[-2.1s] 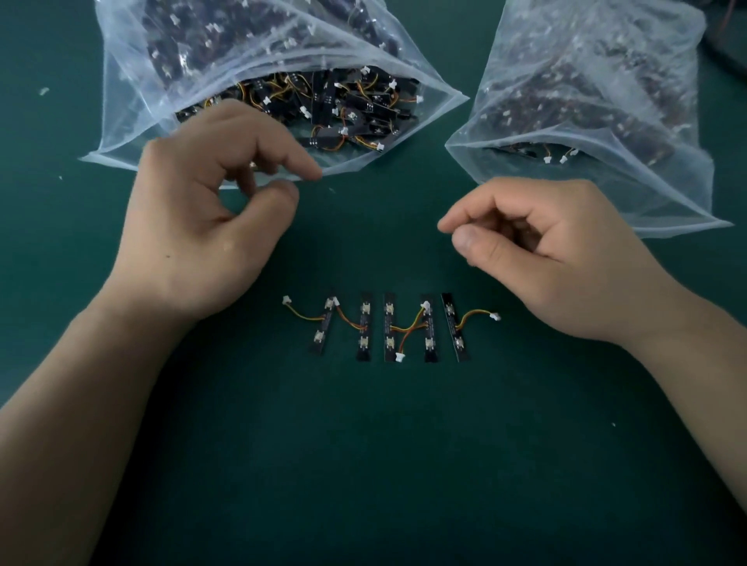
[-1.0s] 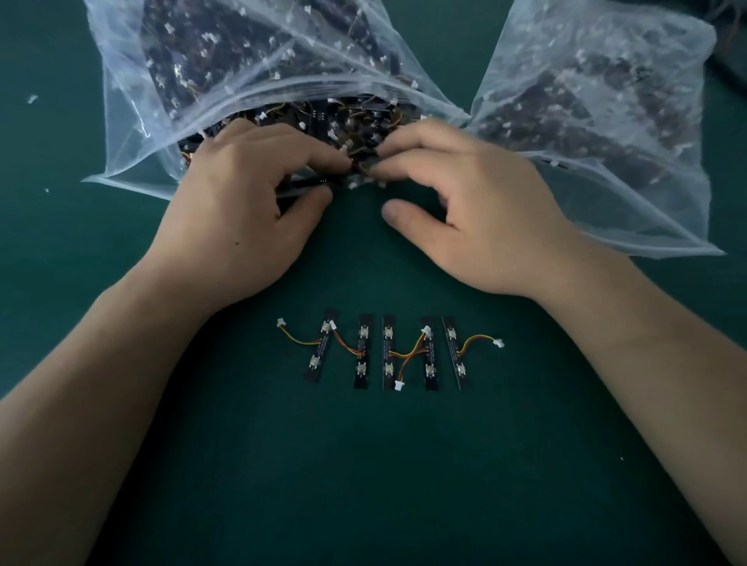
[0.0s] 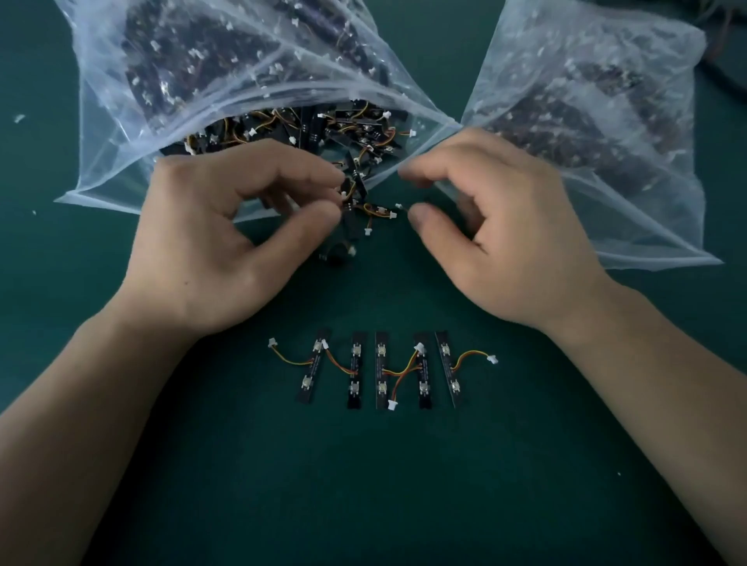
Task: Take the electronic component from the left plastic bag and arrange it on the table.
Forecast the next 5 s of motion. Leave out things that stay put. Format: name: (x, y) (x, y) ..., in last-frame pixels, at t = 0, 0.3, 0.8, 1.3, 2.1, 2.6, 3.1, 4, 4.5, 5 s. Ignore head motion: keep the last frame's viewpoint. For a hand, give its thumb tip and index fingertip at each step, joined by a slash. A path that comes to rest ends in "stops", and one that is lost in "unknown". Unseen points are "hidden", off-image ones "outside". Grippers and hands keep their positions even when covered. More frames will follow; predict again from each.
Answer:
black circuit strip with orange wire: (338, 247) (331, 268) (339, 293) (339, 283) (340, 266) (342, 275) (329, 277) stops
black circuit strip with orange wire: hidden hidden (424, 247) (423, 246) (405, 276) (372, 282) (367, 298) (354, 296) stops
black circuit strip with orange wire: hidden hidden hidden hidden hidden hidden hidden hidden (424, 186) (425, 239)
left hand: (325, 195)/(333, 172) (296, 229)/(322, 219) (323, 277)/(341, 257) (338, 272)/(339, 267) (337, 271)/(364, 231) (333, 276)/(355, 240) (327, 286)/(359, 242) (352, 286)/(360, 251) (359, 292)/(359, 262) (359, 291)/(359, 260)
right hand: (425, 199)/(415, 176) (432, 217)/(409, 205) (454, 198)/(426, 194) (469, 246)/(414, 220) (411, 270)/(413, 263) (371, 276)/(384, 271) (373, 283)/(377, 290) (394, 224)/(390, 224) (436, 191)/(433, 180) (439, 245)/(405, 236)

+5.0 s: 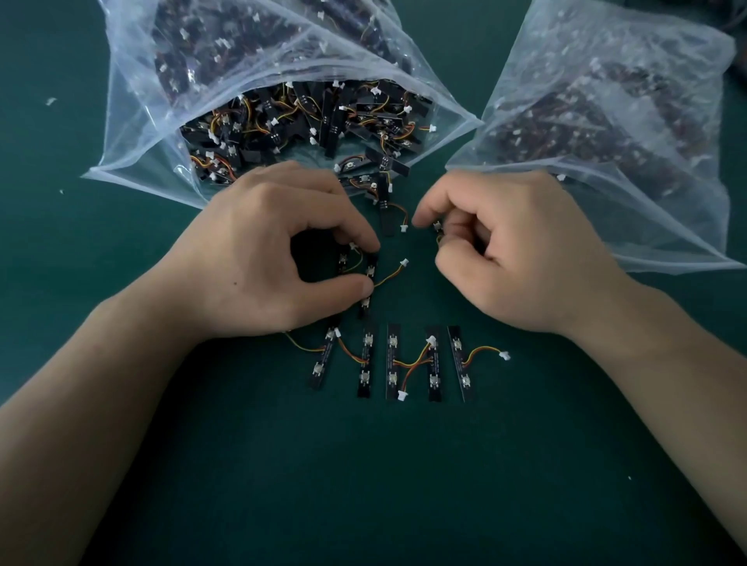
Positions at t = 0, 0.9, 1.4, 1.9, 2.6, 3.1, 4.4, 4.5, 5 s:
black circuit strip with orange wire: (441, 233) (414, 278) (407, 283) (396, 290) stops
black circuit strip with orange wire: (385, 210) (385, 210) (385, 210) (385, 210) (385, 210) (385, 210) (413, 215) (415, 214) (420, 214)
right hand: (455, 240)/(421, 230) (427, 263)/(424, 268) (410, 276)/(436, 275) (400, 283)/(424, 283) (366, 316)/(436, 274) (375, 327)/(425, 281) (425, 226)/(427, 215) (429, 222)/(441, 222) (434, 226)/(417, 202)

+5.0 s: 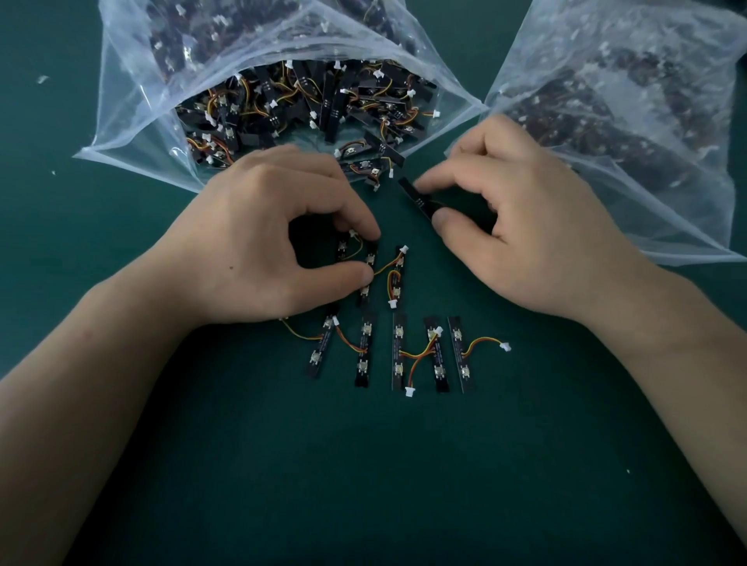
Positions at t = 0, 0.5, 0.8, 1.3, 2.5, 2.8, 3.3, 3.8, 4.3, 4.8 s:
black circuit strip with orange wire: (421, 202) (412, 221) (410, 200) (428, 197) (431, 271) (429, 272) (425, 280) stops
black circuit strip with orange wire: hidden hidden hidden hidden hidden hidden hidden hidden (488, 116) (490, 133)
black circuit strip with orange wire: hidden hidden hidden hidden hidden hidden hidden hidden (442, 186) (439, 204)
left hand: (373, 269)/(374, 240) (373, 269)/(377, 240) (373, 270)/(377, 240) (369, 269)/(374, 239) (372, 267)/(375, 239) (369, 266)/(375, 238) (358, 257)/(367, 228) (336, 219)/(346, 215) (335, 208)/(347, 212) (332, 206)/(344, 210)
right hand: (436, 214)/(419, 190) (444, 222)/(438, 209) (448, 204)/(456, 205) (463, 202)/(446, 195) (441, 264)/(418, 240) (439, 269)/(411, 233) (432, 262)/(414, 224) (423, 214)/(386, 178) (488, 136)/(490, 109) (506, 140)/(479, 122)

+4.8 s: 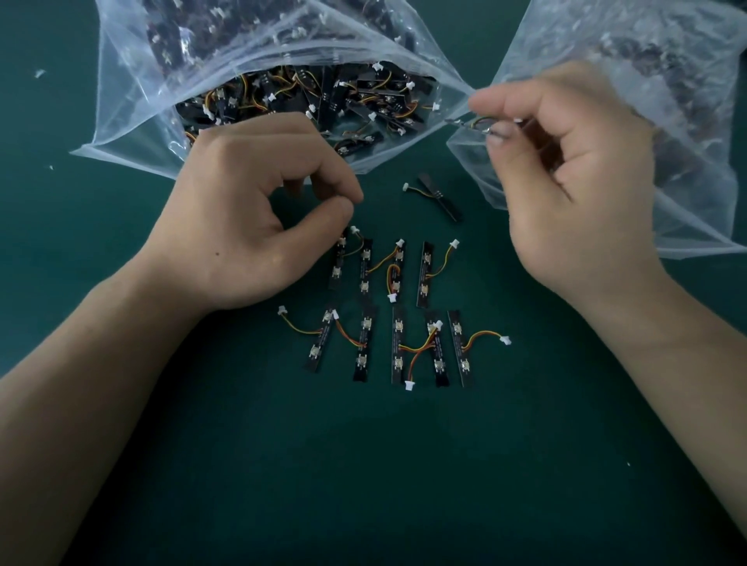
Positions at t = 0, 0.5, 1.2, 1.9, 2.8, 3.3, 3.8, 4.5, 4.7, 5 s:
black circuit strip with orange wire: (490, 125) (482, 242) (473, 261) (461, 274) (456, 276) stops
left hand: (332, 200)/(344, 204) (337, 199)/(347, 207) (340, 199)/(347, 209) (342, 203)/(349, 211) (345, 201)/(352, 213) (344, 202)/(351, 214) (342, 200)/(349, 214) (281, 167)/(271, 205) (283, 157)/(251, 195) (293, 172)/(249, 210)
right hand: (507, 132)/(480, 114) (508, 223)/(473, 218) (470, 267)/(483, 266) (468, 268)/(480, 274) (462, 259)/(490, 273) (459, 260)/(487, 274) (459, 267)/(480, 277) (512, 198)/(531, 241) (508, 200)/(528, 244) (522, 232)/(517, 267)

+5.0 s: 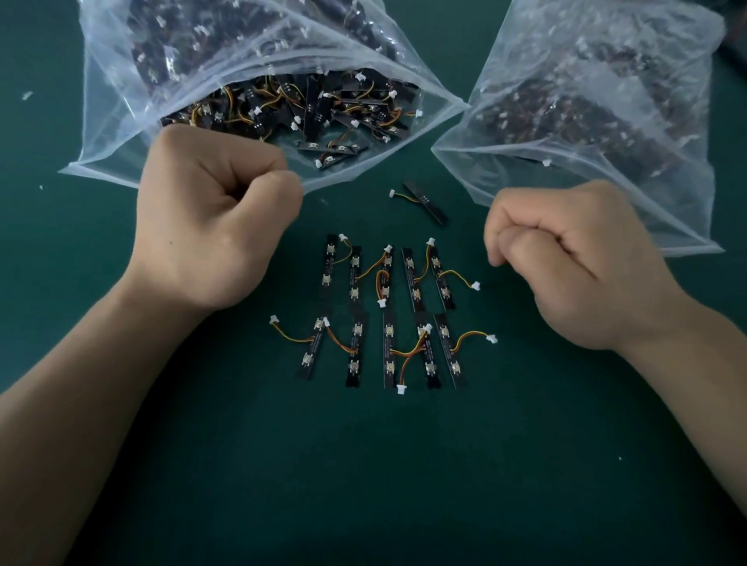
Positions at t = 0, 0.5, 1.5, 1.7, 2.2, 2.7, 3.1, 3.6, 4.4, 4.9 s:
black circuit strip with orange wire: (389, 350) (389, 350) (389, 350) (389, 350) (389, 350) (389, 350) (389, 350) (389, 350) (389, 350) (369, 331)
black circuit strip with orange wire: (427, 351) (427, 351) (427, 351) (427, 351) (427, 351) (427, 351) (427, 351) (427, 351) (427, 351) (394, 332)
black circuit strip with orange wire: (451, 350) (451, 350) (451, 350) (451, 350) (451, 350) (451, 350) (451, 350) (451, 350) (451, 350) (408, 329)
black circuit strip with orange wire: (328, 265) (328, 265) (328, 265) (328, 265) (328, 265) (329, 274) (354, 267) hidden hidden hidden
left hand: (281, 184)/(238, 223) (292, 194)/(249, 230) (304, 200)/(250, 225) (302, 199)/(252, 227) (311, 209)/(264, 241) (322, 231)/(300, 259) (326, 245)/(355, 250) (359, 267)/(400, 255) (309, 291)/(377, 280) (330, 321)/(401, 303)
right hand: (508, 235)/(505, 269) (510, 237)/(476, 258) (519, 226)/(489, 248) (518, 228)/(491, 247) (517, 229)/(489, 250) (491, 205)/(515, 258) (487, 228)/(464, 259) (442, 254)/(405, 233) (460, 366)/(484, 314) (381, 373)/(436, 322)

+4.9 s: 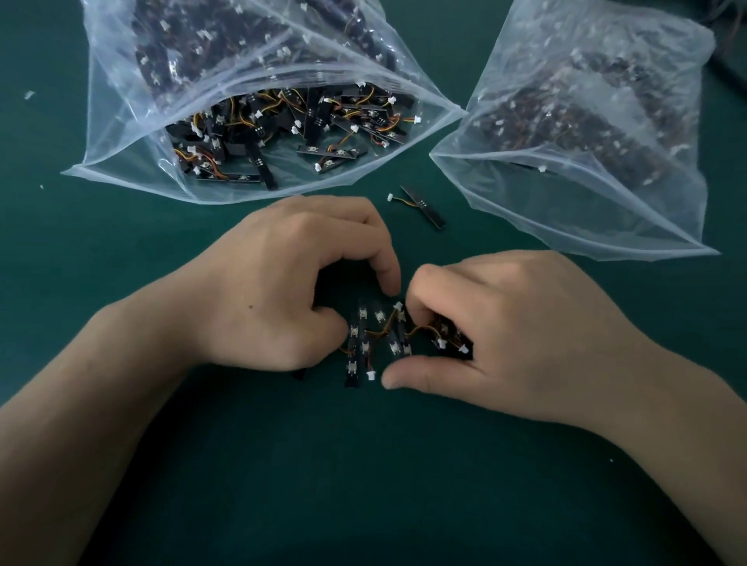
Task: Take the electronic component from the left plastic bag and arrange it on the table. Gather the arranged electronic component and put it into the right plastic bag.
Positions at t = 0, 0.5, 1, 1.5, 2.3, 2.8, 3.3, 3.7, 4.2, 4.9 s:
black circuit strip with orange wire: (353, 350) (353, 350) (361, 350) (367, 355) hidden hidden hidden hidden hidden hidden
black circuit strip with orange wire: (364, 331) (367, 322) (370, 317) (373, 316) hidden hidden hidden hidden hidden hidden
black circuit strip with orange wire: (389, 333) (387, 321) (390, 317) (394, 316) hidden hidden hidden hidden hidden hidden
left hand: (325, 321)/(396, 304) (317, 315)/(420, 265) (336, 322)/(417, 287) (335, 338)/(416, 288) (355, 346)/(414, 290) (330, 322)/(413, 286) (361, 303)/(413, 277) (353, 314)/(416, 274) (386, 298)/(412, 268) (361, 257)/(396, 224)
right hand: (375, 372)/(430, 323) (373, 362)/(439, 312) (375, 356)/(433, 310) (374, 354)/(432, 313) (378, 349)/(432, 312) (363, 358)/(429, 315) (375, 327)/(428, 300) (343, 349)/(462, 264) (371, 311)/(434, 287) (477, 194)/(512, 210)

